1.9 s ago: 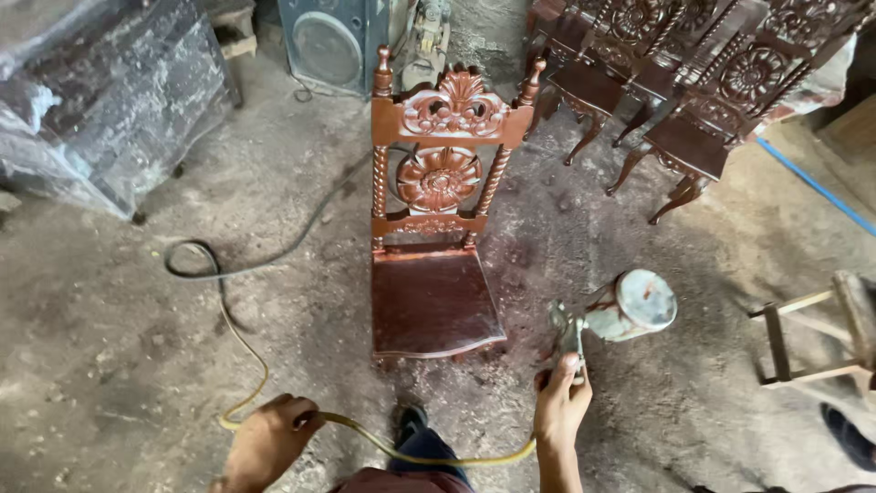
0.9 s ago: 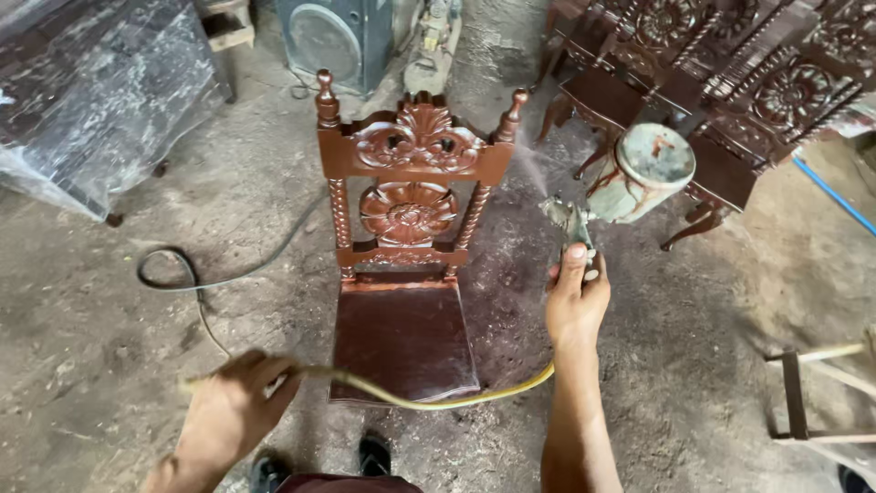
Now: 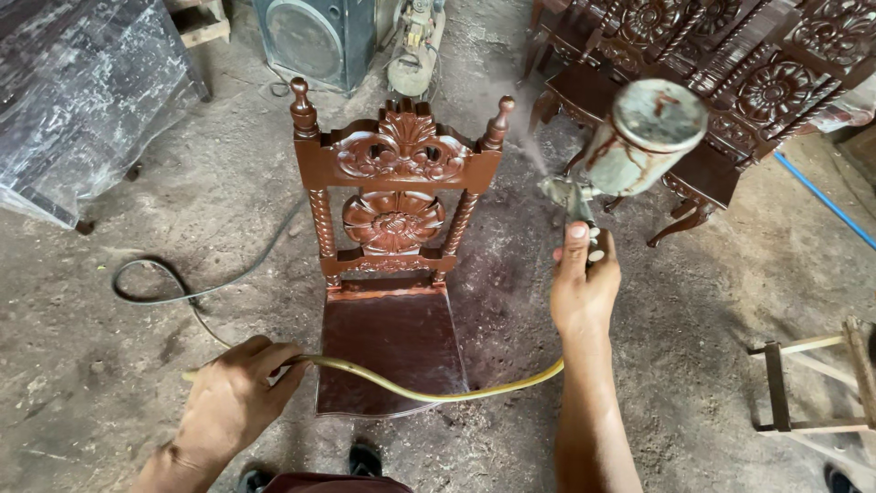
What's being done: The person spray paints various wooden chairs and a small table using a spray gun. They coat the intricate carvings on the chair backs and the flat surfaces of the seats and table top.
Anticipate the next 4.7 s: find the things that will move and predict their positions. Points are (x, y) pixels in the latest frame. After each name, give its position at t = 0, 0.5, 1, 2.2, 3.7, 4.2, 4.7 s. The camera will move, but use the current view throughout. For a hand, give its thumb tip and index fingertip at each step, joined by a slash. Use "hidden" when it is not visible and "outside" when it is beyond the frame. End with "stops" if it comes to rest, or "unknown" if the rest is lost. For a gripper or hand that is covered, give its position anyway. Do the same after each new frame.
spray gun with paint cup: (612, 167) (630, 118) (665, 111) (402, 119) outside outside outside
yellow air hose: (318, 360) (327, 362) (335, 367) (227, 339) (83, 491) outside outside
left hand: (298, 368)/(297, 351) (309, 367)/(306, 355) (319, 374)/(315, 358) (215, 345)/(211, 334) (81, 487)/(104, 456) outside outside
right hand: (574, 224)/(566, 236) (611, 169)/(584, 202) (657, 158)/(631, 189) (399, 204)/(393, 224) outside outside outside

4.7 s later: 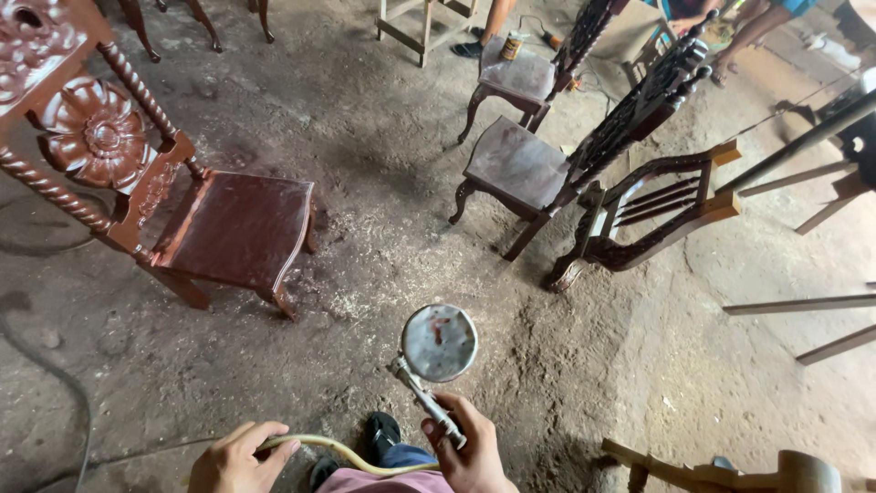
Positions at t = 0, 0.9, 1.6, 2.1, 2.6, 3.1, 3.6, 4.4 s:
spray gun with paint cup: (431, 360) (469, 298) (482, 249) (489, 243) (486, 245) (485, 247) (491, 244) (457, 228)
yellow air hose: (304, 438) (337, 384) (351, 353) (355, 345) (356, 348) (364, 343) (377, 337) (379, 335)
left hand: (295, 444)/(281, 433) (331, 389)/(315, 380) (342, 355)/(327, 348) (349, 349)/(333, 343) (349, 348)/(333, 346) (358, 349)/(343, 342) (372, 339)/(354, 336) (370, 332)/(369, 341)
right hand: (430, 420)/(433, 399) (474, 349)/(473, 328) (485, 294)/(484, 282) (492, 288)/(490, 278) (489, 291)/(488, 281) (492, 294)/(490, 283) (496, 290)/(491, 278) (472, 272)/(464, 266)

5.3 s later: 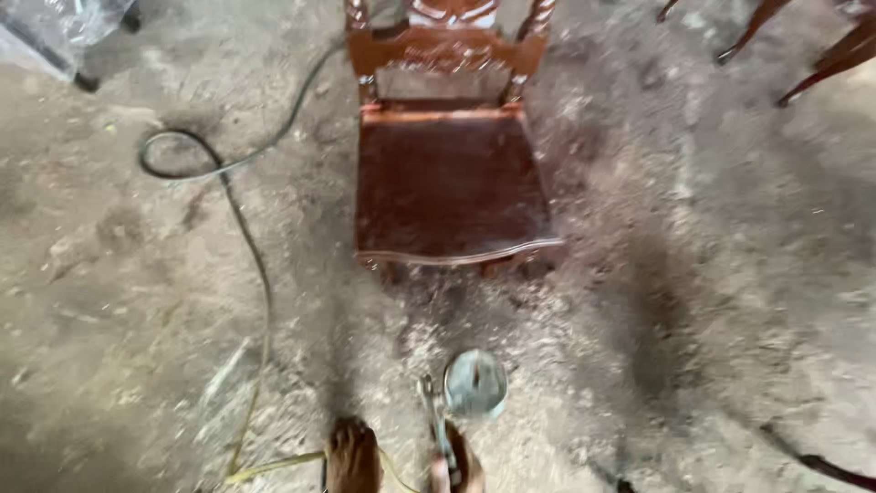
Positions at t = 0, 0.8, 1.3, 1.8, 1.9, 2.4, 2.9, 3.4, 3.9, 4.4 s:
spray gun with paint cup: (458, 396) (471, 406) (494, 400) (532, 432) (514, 427) (427, 436) (449, 451) (494, 457) (542, 450) (522, 448)
yellow air hose: (308, 457) (294, 388) (325, 406) (306, 475) (301, 480) (297, 464) (314, 440) (337, 433) (368, 426) (368, 428)
left hand: (372, 455)/(367, 454) (351, 407)/(346, 411) (371, 416)/(376, 419) (380, 473)/(373, 458) (374, 479)/(367, 466) (349, 470)/(359, 463) (364, 451)/(369, 457) (375, 450)/(381, 460) (419, 458)/(413, 453) (416, 459)/(412, 451)
right hand: (439, 426)/(444, 411) (434, 431)/(438, 414) (467, 442)/(464, 421) (501, 466)/(489, 443) (489, 470)/(474, 450) (411, 492)/(423, 450) outside/(436, 463) outside/(466, 472) (508, 480)/(504, 458) (492, 489)/(488, 466)

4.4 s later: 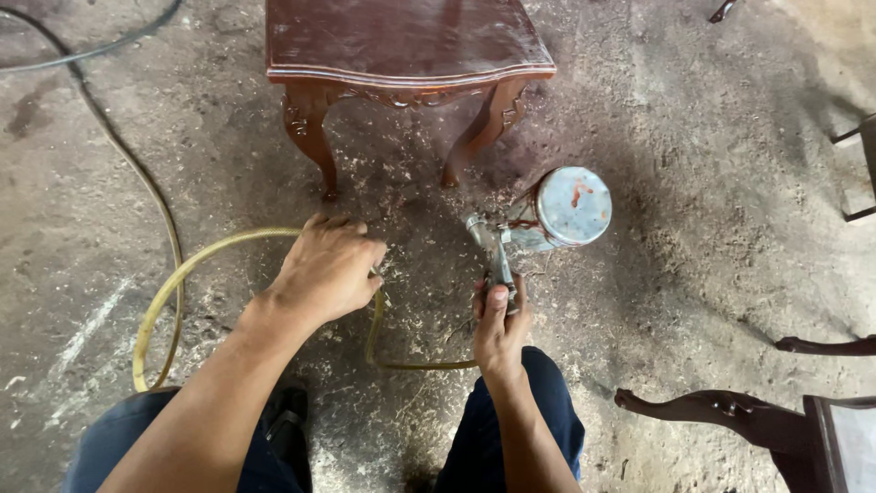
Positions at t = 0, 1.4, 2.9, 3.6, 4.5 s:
spray gun with paint cup: (537, 226) (576, 209) (617, 220) (581, 227) (445, 201)
yellow air hose: (281, 231) (293, 237) (310, 233) (309, 235) (304, 250)
left hand: (371, 284)/(362, 271) (390, 291)/(381, 275) (396, 289)/(384, 277) (391, 290)/(378, 282) (384, 288)/(379, 285)
right hand: (500, 290)/(484, 285) (529, 271)/(520, 263) (562, 275)/(548, 267) (537, 279)/(529, 271) (426, 245)/(454, 249)

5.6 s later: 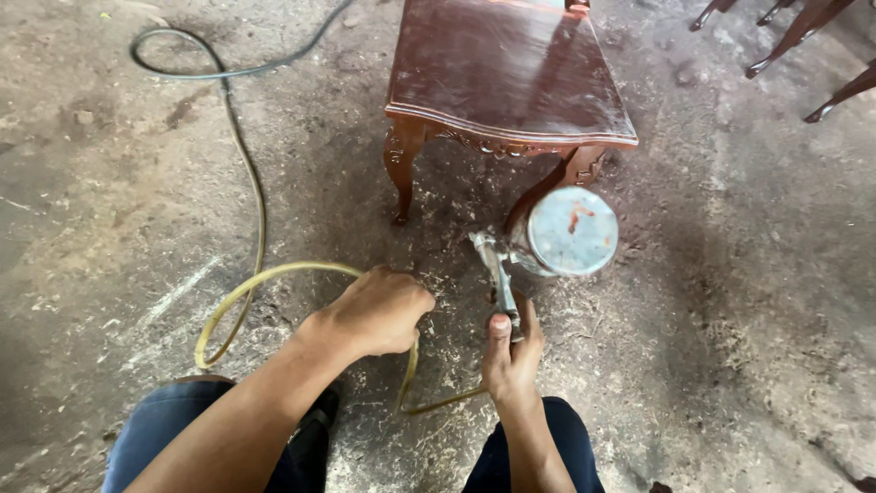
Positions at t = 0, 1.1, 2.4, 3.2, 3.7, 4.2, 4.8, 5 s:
spray gun with paint cup: (537, 249) (522, 286) (567, 153) (755, 172) (697, 131) (675, 189) (694, 173) (707, 142)
yellow air hose: (328, 266) (331, 242) (324, 243) (299, 226) stops
carved reddish-brown wooden chair: (500, 68) (500, 68) (500, 68) (500, 68) (482, 43) (489, 26) (478, 5) (470, 15)
left hand: (401, 324)/(408, 325) (405, 303)/(404, 294) (378, 267)/(374, 271) (475, 248)/(468, 267) (461, 178)/(484, 186) (474, 109)/(491, 120) (357, 90)/(387, 119) (319, 114)/(354, 142)
right hand: (501, 323)/(498, 298) (485, 340)/(492, 313) (538, 216)/(520, 237) (736, 196)/(695, 225) (707, 144)/(663, 180) (678, 202)/(642, 231) (694, 185)/(657, 215) (716, 160)/(669, 194)

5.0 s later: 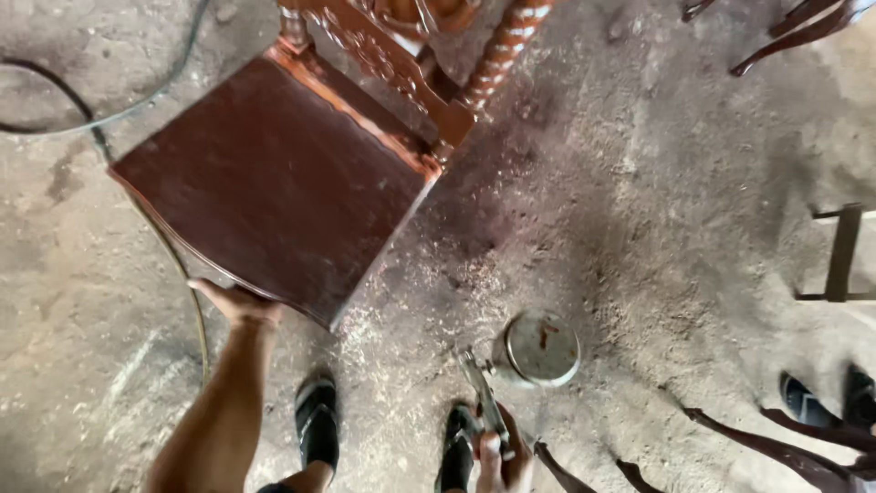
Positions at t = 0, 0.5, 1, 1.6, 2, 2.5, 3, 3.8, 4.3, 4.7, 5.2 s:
spray gun with paint cup: (515, 364) (576, 358) (666, 407) (453, 381) (493, 382) (493, 404) (506, 438) (498, 418) (346, 402) (320, 364) (326, 343)
yellow air hose: (204, 353) (204, 353) outside (300, 420) (314, 431) (319, 433) (308, 430) (303, 431) (250, 465) (251, 480) (263, 479)
carved reddish-brown wooden chair: (328, 137) (370, 149) stops
left hand: (178, 290)/(233, 259) (316, 386)/(325, 376) outside (367, 441)/(372, 439) (402, 461)/(392, 472) (405, 469)/(401, 469) (387, 472)/(389, 486) (404, 473)/(400, 467) outside outside/(328, 492) outside/(336, 467)
right hand: (489, 432)/(478, 404) (563, 422)/(545, 409) (599, 423)/(585, 409) (464, 435)/(463, 408) (480, 430)/(476, 398) (489, 450)/(484, 404) outside/(493, 448) (501, 470)/(482, 433) (358, 446)/(360, 413) (325, 404)/(335, 381) (332, 386)/(329, 382)

